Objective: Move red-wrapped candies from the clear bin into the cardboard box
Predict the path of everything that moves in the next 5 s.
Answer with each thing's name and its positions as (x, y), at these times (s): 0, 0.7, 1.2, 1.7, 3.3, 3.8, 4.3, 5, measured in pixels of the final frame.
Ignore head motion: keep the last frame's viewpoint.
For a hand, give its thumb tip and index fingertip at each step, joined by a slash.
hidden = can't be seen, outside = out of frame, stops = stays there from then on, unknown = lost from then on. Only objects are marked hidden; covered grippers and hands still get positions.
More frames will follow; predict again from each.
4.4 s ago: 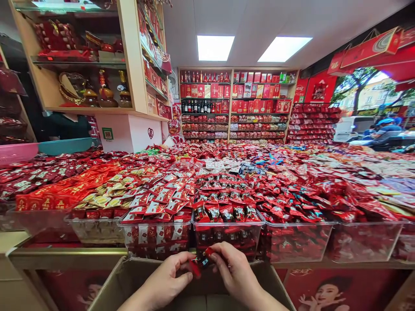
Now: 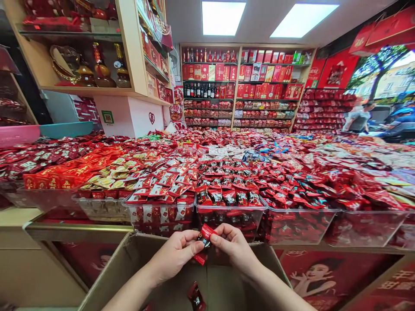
red and black wrapped candy: (204, 243) (202, 235) (204, 243) (220, 159) hidden hidden hidden hidden
left hand: (207, 244)/(214, 239) (206, 237)/(204, 235) (197, 225)/(199, 241) (188, 226)/(189, 238) (187, 228)/(189, 239) (187, 229)/(188, 241) (187, 229)/(189, 240) (191, 228)/(190, 242)
right hand: (211, 237)/(215, 241) (209, 254)/(212, 242) (215, 258)/(209, 255) (221, 161)/(221, 162) unknown

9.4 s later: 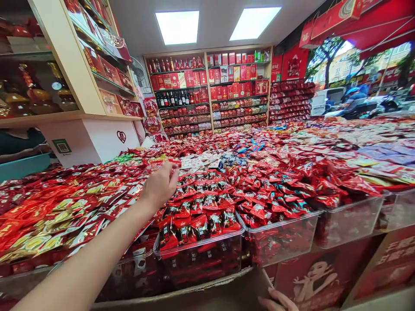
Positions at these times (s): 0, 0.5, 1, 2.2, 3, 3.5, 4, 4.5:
red and black wrapped candy: hidden hidden outside outside outside outside (209, 179) (208, 185)

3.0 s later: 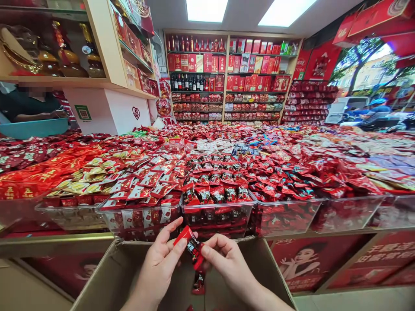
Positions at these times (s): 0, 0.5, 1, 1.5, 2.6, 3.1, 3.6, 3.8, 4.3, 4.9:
red and black wrapped candy: (192, 247) (197, 249) (227, 156) (224, 163) hidden hidden hidden hidden hidden hidden
red and black wrapped candy: hidden hidden hidden hidden hidden hidden hidden (206, 291) (196, 254) (194, 253)
left hand: (185, 237)/(183, 218) (178, 238)/(182, 224) (180, 245)/(184, 244) (180, 247)/(184, 246) (180, 249)/(185, 247) (182, 249)/(187, 245) (180, 246)/(186, 240) (182, 247)/(187, 241) (200, 257)/(200, 227) (197, 262)/(198, 235)
right hand: (202, 250)/(205, 257) (204, 251)/(209, 253) (227, 158)/(227, 157) (226, 164)/(226, 167) unknown

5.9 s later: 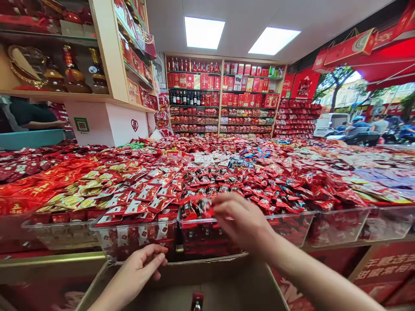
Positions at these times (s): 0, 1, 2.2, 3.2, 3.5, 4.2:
red and black wrapped candy: (205, 207) (221, 170) hidden hidden hidden hidden
red and black wrapped candy: (197, 303) (197, 303) hidden (178, 263) (176, 264) (186, 213)
left hand: (168, 252)/(169, 253) (166, 253)/(168, 252) (163, 254)/(165, 255) (177, 247)/(178, 240) (173, 246)/(174, 237) (164, 248)/(167, 244)
right hand: (218, 214)/(212, 214) (227, 170)/(219, 171) unknown

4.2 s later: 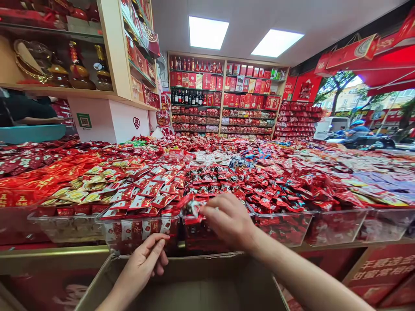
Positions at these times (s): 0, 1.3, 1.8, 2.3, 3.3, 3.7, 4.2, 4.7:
red and black wrapped candy: hidden hidden hidden hidden (195, 256) (196, 260) (199, 255) (199, 265)
left hand: (167, 242)/(170, 239) (166, 243)/(170, 239) (167, 243)/(170, 239) (165, 245)/(170, 240) (192, 257)/(194, 247) (197, 266)/(199, 251) (192, 263)/(193, 251) (195, 260)/(200, 249)
right hand: (207, 215)/(201, 210) (198, 197)/(188, 198) unknown

